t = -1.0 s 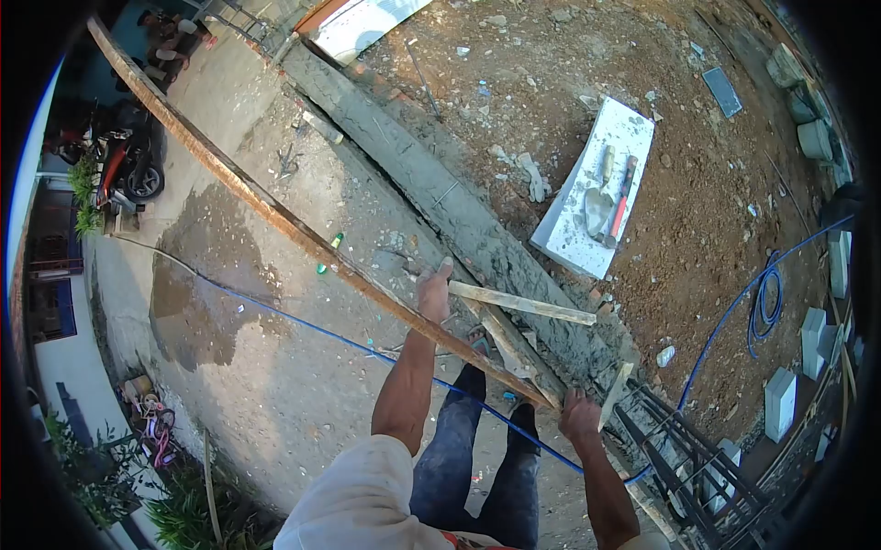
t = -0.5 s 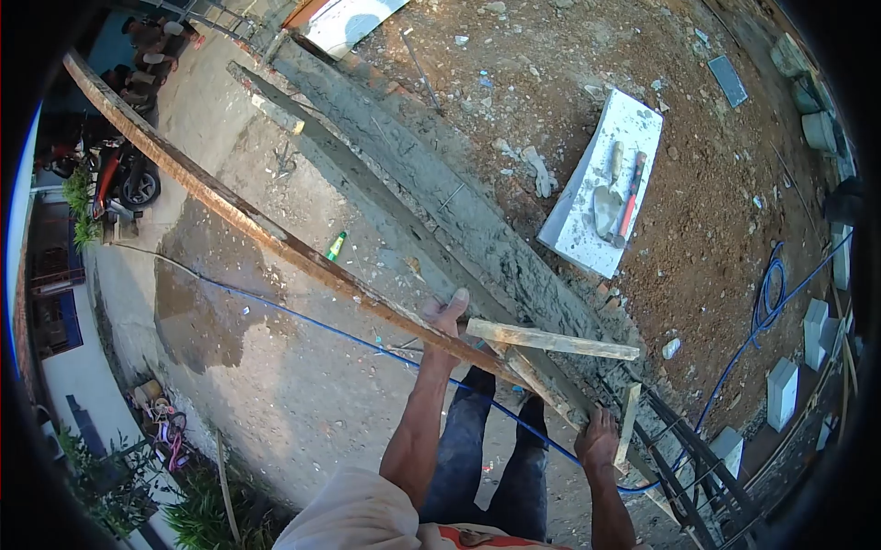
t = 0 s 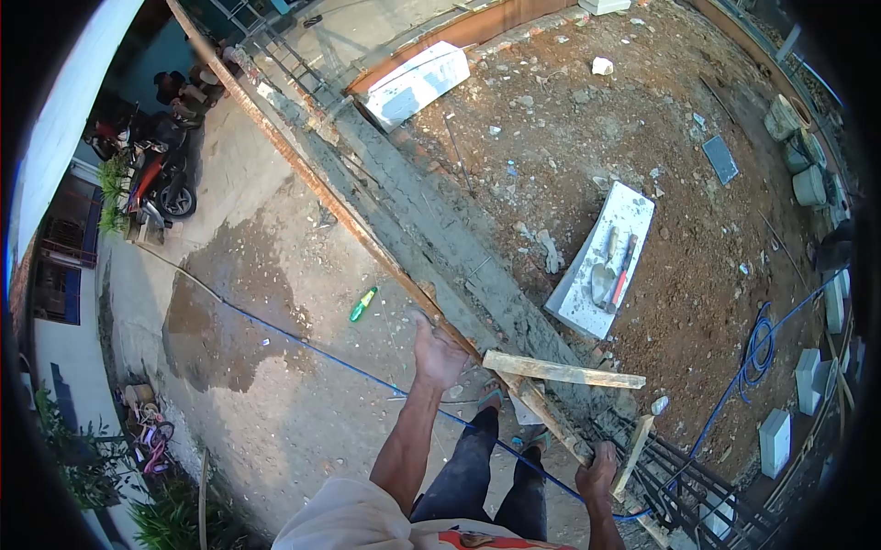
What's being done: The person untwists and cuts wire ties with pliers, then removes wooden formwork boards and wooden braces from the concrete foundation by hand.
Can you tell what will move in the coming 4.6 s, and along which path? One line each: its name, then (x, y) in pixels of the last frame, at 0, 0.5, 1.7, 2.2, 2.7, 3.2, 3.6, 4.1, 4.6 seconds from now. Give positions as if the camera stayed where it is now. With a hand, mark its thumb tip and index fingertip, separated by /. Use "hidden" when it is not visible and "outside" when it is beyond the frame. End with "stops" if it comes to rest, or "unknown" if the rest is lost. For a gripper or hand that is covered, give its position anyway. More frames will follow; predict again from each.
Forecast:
long wooden formwork board with nailed cleats: (498, 368) (504, 387) outside outside (510, 540) outside outside outside outside
left hand: (417, 310)/(462, 301) (474, 340)/(478, 344) unknown
right hand: (591, 460)/(594, 448) (588, 476)/(593, 463) outside outside outside outside outside unknown

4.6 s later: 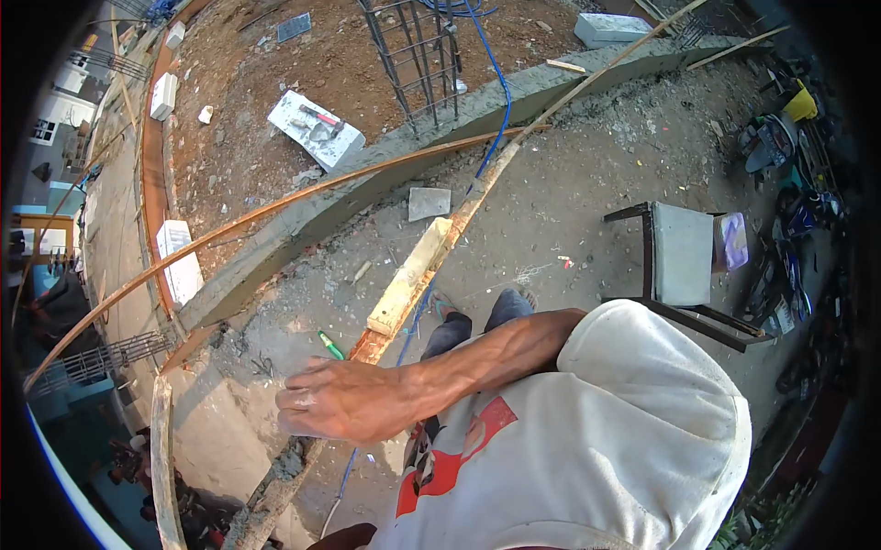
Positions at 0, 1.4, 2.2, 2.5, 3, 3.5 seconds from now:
long wooden formwork board with nailed cleats: (310, 447) (587, 228) (523, 195) (518, 223) (496, 262) (470, 284)
left hand: outside (506, 275)/(516, 272) (512, 214)/(512, 212) (522, 243)/(523, 242) (537, 259)/(537, 258) (524, 269)/(533, 268)
right hand: (334, 429)/(299, 422) (645, 184)/(638, 178) (584, 160)/(576, 156) (581, 189)/(577, 186) (608, 256)/(612, 254) (511, 289)/(511, 278)

